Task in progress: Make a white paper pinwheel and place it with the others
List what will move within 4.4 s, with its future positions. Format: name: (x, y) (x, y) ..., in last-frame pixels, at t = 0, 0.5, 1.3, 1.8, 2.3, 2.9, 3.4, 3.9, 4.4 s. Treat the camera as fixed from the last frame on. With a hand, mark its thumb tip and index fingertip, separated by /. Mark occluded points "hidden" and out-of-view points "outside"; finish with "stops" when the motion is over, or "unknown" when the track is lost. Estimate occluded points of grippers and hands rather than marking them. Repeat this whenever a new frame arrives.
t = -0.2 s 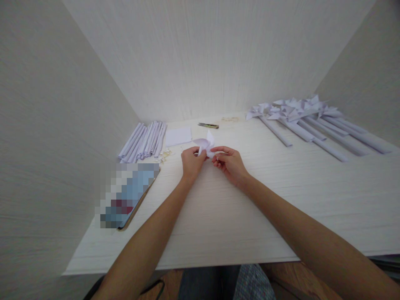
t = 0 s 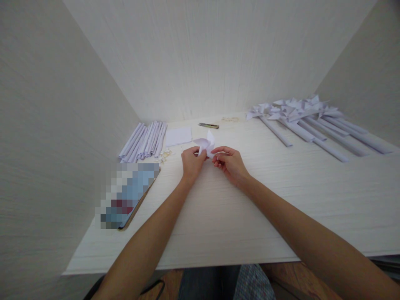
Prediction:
right hand: (216, 158)/(214, 153) (214, 154)/(218, 153) (217, 152)/(216, 155) stops

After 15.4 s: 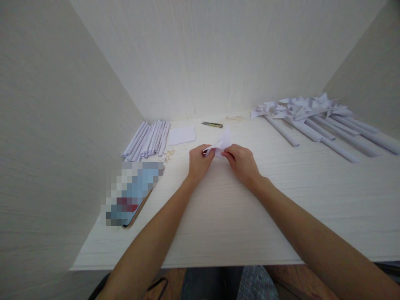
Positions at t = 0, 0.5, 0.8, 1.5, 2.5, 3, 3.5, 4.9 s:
left hand: (213, 149)/(217, 149) (215, 149)/(218, 150) (215, 151)/(219, 148) (214, 149)/(213, 157) (213, 148)/(211, 157) (216, 149)/(214, 157) (214, 150)/(218, 153) (214, 150)/(219, 149)

